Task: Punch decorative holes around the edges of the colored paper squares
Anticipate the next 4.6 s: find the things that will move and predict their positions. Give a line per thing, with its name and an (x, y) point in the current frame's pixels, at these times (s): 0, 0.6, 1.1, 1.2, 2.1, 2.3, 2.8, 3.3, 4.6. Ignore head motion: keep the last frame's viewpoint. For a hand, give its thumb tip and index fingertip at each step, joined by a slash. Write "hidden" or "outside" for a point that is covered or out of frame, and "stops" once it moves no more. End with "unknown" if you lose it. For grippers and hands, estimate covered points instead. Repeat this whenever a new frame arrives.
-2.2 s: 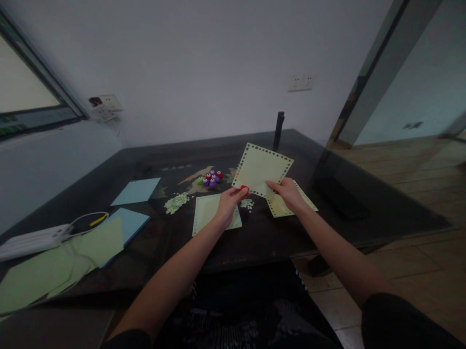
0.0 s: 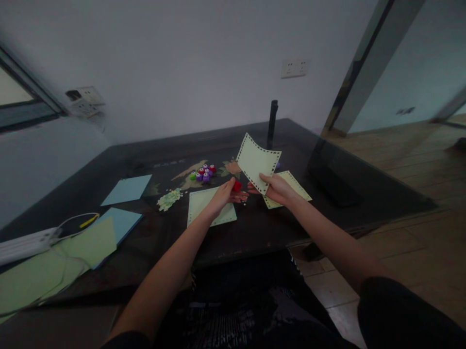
green hole-edged paper square: (258, 163) (252, 165) (283, 143) (294, 143) (303, 156) (301, 158) (298, 161) (277, 174) (281, 176)
red craft punch: (237, 186) (235, 187) (235, 183) (238, 182) (252, 158) stops
left hand: (236, 176)/(243, 187) (237, 176)/(240, 187) (235, 177)/(239, 179) (236, 178)/(240, 177) (254, 163)/(253, 160) (252, 162)/(251, 159) (250, 155)/(247, 148) (254, 177)/(252, 179) (260, 185)/(263, 183)
right hand: (258, 174)/(254, 172) (255, 175)/(252, 174) (283, 160)/(282, 159) (293, 159)/(293, 157) (306, 168)/(306, 165) (304, 169)/(303, 166) (302, 171)/(301, 168) (285, 180)/(284, 176) (298, 175)/(297, 165)

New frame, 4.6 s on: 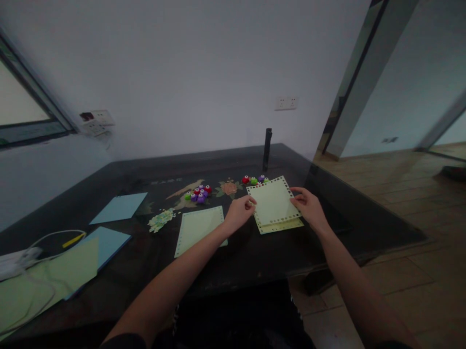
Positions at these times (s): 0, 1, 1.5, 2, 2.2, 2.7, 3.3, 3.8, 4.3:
green hole-edged paper square: (273, 201) (274, 213) stops
left hand: (253, 209)/(256, 206) (256, 215)/(259, 216) (256, 215)/(259, 216) (256, 216)/(259, 216) (256, 217)/(259, 216) (218, 207)/(221, 206) (197, 223)/(196, 211) stops
right hand: (290, 200)/(289, 190) (291, 209)/(288, 206) (291, 209)/(287, 205) (291, 211)/(287, 206) (291, 211)/(287, 206) (279, 201)/(276, 200) (215, 215)/(218, 205) (217, 218)/(217, 206) (218, 217)/(217, 207)

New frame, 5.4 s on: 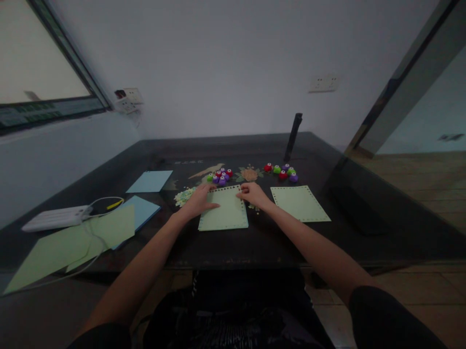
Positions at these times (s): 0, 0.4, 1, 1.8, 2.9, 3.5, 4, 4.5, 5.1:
green hole-edged paper square: (224, 207) (229, 195) (231, 187) (198, 166) (221, 157) (236, 164) (239, 167) stops
purple craft punch: (222, 181) hidden hidden (226, 175) (250, 185) (257, 187) (257, 190) (255, 190) (253, 193)
right hand: (237, 196)/(241, 196) (245, 181)/(248, 185) (249, 172)/(248, 175) (222, 178)/(229, 179) (247, 189)/(247, 183) (256, 190)/(256, 182) (254, 192)/(257, 185) (254, 194)/(258, 188) (251, 196)/(252, 192)

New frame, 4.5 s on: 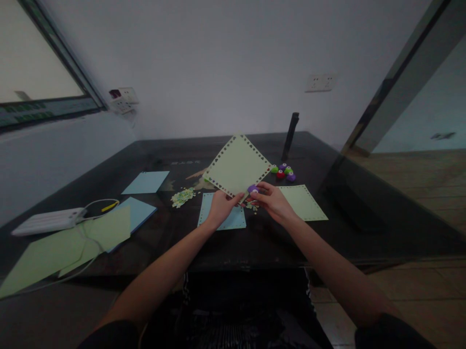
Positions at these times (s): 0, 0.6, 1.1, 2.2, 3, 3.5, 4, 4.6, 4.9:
left hand: (244, 194)/(242, 196) (245, 196)/(245, 197) (245, 198)/(244, 203) (246, 201)/(247, 204) (247, 202)/(247, 206) (247, 202)/(248, 206) (246, 199)/(245, 197) stops
right hand: (251, 194)/(256, 187) (248, 196)/(250, 192) stops

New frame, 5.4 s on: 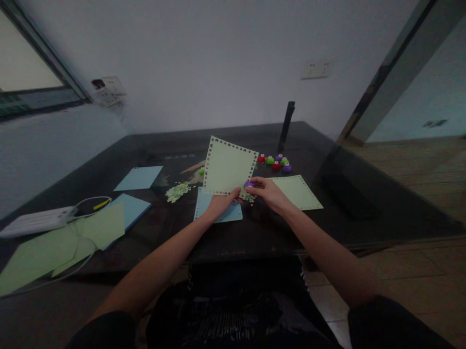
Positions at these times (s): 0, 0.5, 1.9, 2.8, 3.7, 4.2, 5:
green hole-edged paper square: (229, 168) (226, 168) (220, 162) (225, 160) (223, 161) (224, 161) (227, 162)
purple craft punch: (249, 185) (253, 181) (259, 181) (256, 188) (250, 186) (249, 185) (274, 155)
left hand: (239, 189)/(241, 199) (237, 188)/(238, 189) (229, 183)/(231, 182) (227, 182)/(229, 187) (229, 183)/(231, 187) stops
right hand: (245, 189)/(246, 184) (257, 172)/(252, 181) (261, 171)/(254, 185) (247, 188)/(249, 187) (248, 192)/(246, 182) (249, 194)/(246, 182) (270, 160)/(272, 155)

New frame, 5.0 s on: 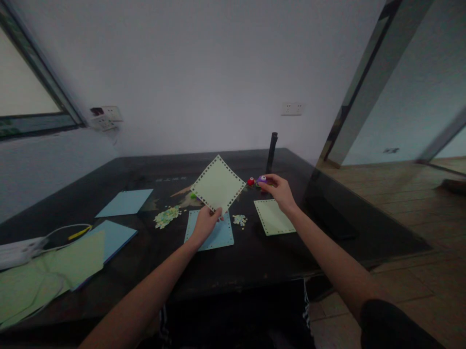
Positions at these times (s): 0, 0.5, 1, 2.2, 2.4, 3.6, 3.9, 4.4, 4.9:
green hole-edged paper square: (218, 186) (226, 188) (233, 194) (273, 192) (282, 206) (281, 214) (281, 215) (281, 216) (285, 215)
purple craft punch: (261, 180) (256, 185) stops
left hand: (223, 209)/(222, 213) (225, 210)/(225, 216) (229, 213)/(228, 211) (256, 199)/(258, 194) (266, 213)/(267, 210) (264, 221)/(266, 217) (265, 222)/(266, 217) (266, 222)/(266, 211) (200, 214)/(203, 208)
right hand: (258, 184)/(260, 179) (253, 188)/(255, 184) (253, 181)/(251, 184) (287, 192)/(288, 188) (294, 203)/(296, 199) (292, 211)/(294, 207) (293, 212)/(293, 205) (294, 208)/(293, 204) (238, 205)/(235, 204)

